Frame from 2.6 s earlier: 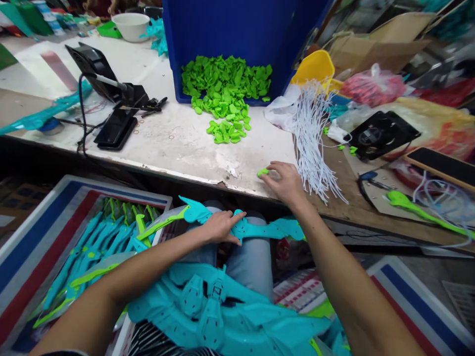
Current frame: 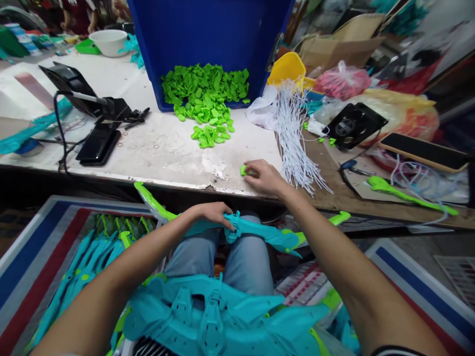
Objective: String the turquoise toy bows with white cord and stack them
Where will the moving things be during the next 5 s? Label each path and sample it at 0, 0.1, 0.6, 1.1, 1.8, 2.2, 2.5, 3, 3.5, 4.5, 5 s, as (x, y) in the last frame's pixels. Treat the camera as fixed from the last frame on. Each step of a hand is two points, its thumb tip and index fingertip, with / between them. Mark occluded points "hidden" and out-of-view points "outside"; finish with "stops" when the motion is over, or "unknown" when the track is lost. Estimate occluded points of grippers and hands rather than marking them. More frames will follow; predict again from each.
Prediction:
turquoise toy bow with green tips: (235, 225) (233, 225) (235, 229) (233, 228) (236, 224) (233, 226) (235, 228) (223, 230) (224, 228) (216, 227) (218, 227)
small green plastic cap: (243, 170) (243, 169) (235, 235) (232, 237) (235, 230) (232, 230) hidden hidden hidden hidden hidden
white cord: hidden hidden hidden hidden hidden hidden hidden (292, 181) (298, 199) (351, 228) (348, 226)
left hand: (236, 231)/(228, 226) (238, 229)/(229, 226) (240, 224)/(233, 225) (236, 233)/(229, 226) (237, 233)/(228, 224) (234, 235)/(228, 223) (231, 237)/(230, 225) (211, 243)/(233, 238) (239, 302)/(239, 300) (329, 280)/(335, 284) (346, 290)/(346, 293)
right hand: (245, 173)/(243, 171) (244, 175)/(242, 173) (235, 243)/(231, 237) (233, 239)/(232, 234) (231, 234)/(236, 214) (226, 236)/(233, 214) (228, 234)/(234, 223) (294, 189)/(292, 191) (302, 226)/(299, 227) (357, 285)/(349, 284) (352, 282)/(343, 279)

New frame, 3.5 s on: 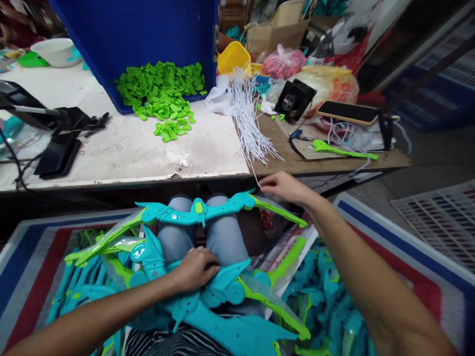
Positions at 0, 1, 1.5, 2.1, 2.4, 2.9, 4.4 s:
turquoise toy bow with green tips: (199, 211) (192, 212) (193, 210) (196, 207) (190, 207) (196, 208) (209, 206)
small green plastic cap: (199, 208) (192, 208) (194, 207) (192, 204) (191, 202) (196, 204) (208, 202)
white cord: (253, 170) (300, 186) (298, 185) (277, 217) (260, 222) (268, 225) (217, 230)
left hand: (218, 268)/(220, 268) (291, 233)/(296, 235) (304, 237)/(303, 239) (207, 207)/(204, 211) (188, 226)/(186, 233) (227, 220)/(227, 224) (129, 225)/(132, 234)
right hand: (260, 191)/(259, 194) (309, 229)/(304, 231) (304, 228)/(299, 228) (299, 220)/(313, 197) (298, 219)/(294, 205) (287, 184)/(289, 184) (277, 207)/(276, 204)

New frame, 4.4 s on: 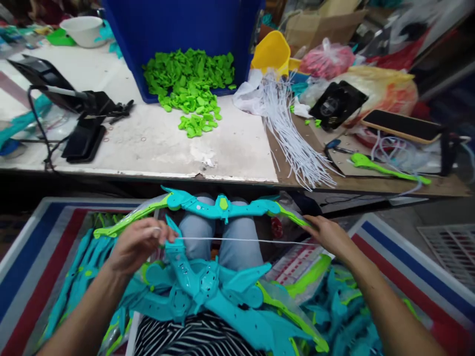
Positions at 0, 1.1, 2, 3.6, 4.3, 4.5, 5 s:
turquoise toy bow with green tips: (223, 208) (240, 227) (235, 224) (221, 247) (216, 240) (215, 245) (213, 247)
small green plastic cap: (223, 204) hidden hidden hidden (217, 235) (216, 240) (213, 242)
white cord: (237, 239) (201, 232) (199, 231) (179, 234) (225, 263) (222, 262) (219, 264)
left hand: (157, 229)/(157, 238) (146, 186)/(150, 192) (145, 182)/(143, 190) (148, 210)/(154, 209) (137, 193)/(137, 197) (132, 200)/(137, 203) (127, 200)/(127, 205)
right hand: (300, 221)/(299, 217) (211, 217)/(206, 208) (213, 219)/(205, 210) (170, 148)/(171, 152) (139, 204)/(142, 207) (136, 199)/(134, 202) (132, 204)/(125, 204)

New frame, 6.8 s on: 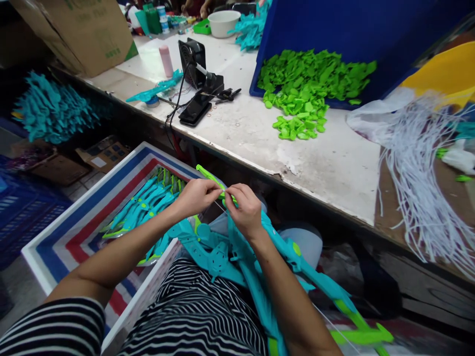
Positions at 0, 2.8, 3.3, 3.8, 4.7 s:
turquoise toy bow with green tips: (294, 252) (146, 231) (157, 225) (170, 218) (170, 218)
turquoise toy bow with green tips: hidden (241, 245) (240, 248) (246, 254) (278, 231)
small green plastic cap: (297, 248) (147, 229) hidden hidden hidden
white cord: (315, 309) (96, 252) hidden hidden hidden
left hand: (221, 191)/(222, 195) (141, 234)/(139, 226) unknown
right hand: (227, 192)/(221, 194) (239, 236)/(244, 238) (238, 236)/(241, 240) (249, 275)/(249, 246) (294, 222)/(290, 211)

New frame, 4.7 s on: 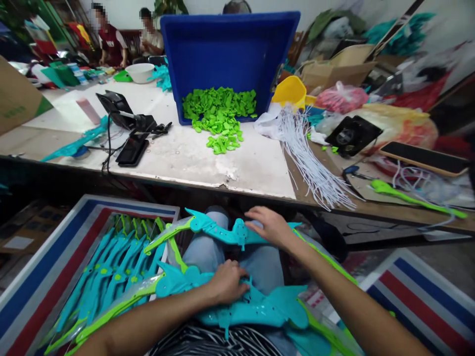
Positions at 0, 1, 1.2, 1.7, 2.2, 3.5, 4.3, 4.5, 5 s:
small green plastic cap: hidden (265, 178) (262, 176) (252, 213) (243, 228) (245, 227) hidden hidden hidden
small green plastic cap: hidden hidden hidden hidden hidden hidden (257, 175) (259, 178) (249, 221)
left hand: (247, 287)/(247, 277) (241, 242)/(240, 216) (242, 232)/(239, 213) (248, 218)/(243, 224) (249, 218)/(243, 224) (241, 240)/(252, 231) (242, 240)/(246, 234) (246, 234)/(244, 232) (248, 230)/(242, 232)
right hand: (247, 219)/(242, 212) (264, 174)/(261, 176) (263, 171)/(262, 167) (251, 214)/(248, 208) (242, 232)/(239, 226) (241, 153)/(235, 150) (258, 179)/(254, 176) (259, 179)/(254, 179) (250, 223)/(246, 218)

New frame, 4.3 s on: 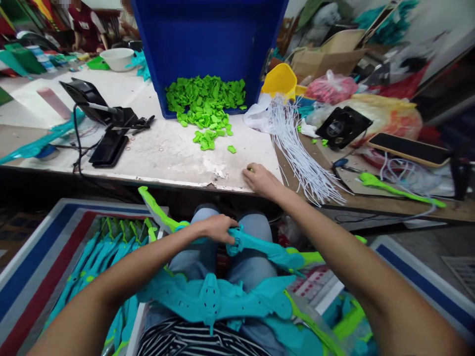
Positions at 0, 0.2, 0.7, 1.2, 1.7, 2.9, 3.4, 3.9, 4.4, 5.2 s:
turquoise toy bow with green tips: (236, 239) (235, 237) (234, 237) (234, 238) (233, 238) (237, 229) (229, 233) stops
small green plastic cap: (246, 172) (248, 175) (237, 224) (233, 238) (234, 238) hidden (230, 230) stops
white cord: hidden hidden hidden hidden hidden hidden (313, 191) (309, 191) (340, 236) (338, 244)
left hand: (232, 242)/(236, 235) (236, 235)/(234, 233) (238, 230)/(232, 232) (237, 228)/(231, 233) (235, 231)/(234, 234) (228, 234)/(234, 223) (224, 248)/(236, 239) (255, 309)/(246, 297) (269, 273)/(266, 269) (323, 291)/(323, 293)
right hand: (247, 176)/(243, 172) (249, 176)/(243, 175) (238, 225)/(235, 220) (234, 244)/(230, 238) (235, 243)/(230, 238) (290, 223)/(282, 216) (318, 200)/(316, 202) (316, 202)/(312, 202) (354, 294)/(349, 291) (350, 300)/(343, 300)

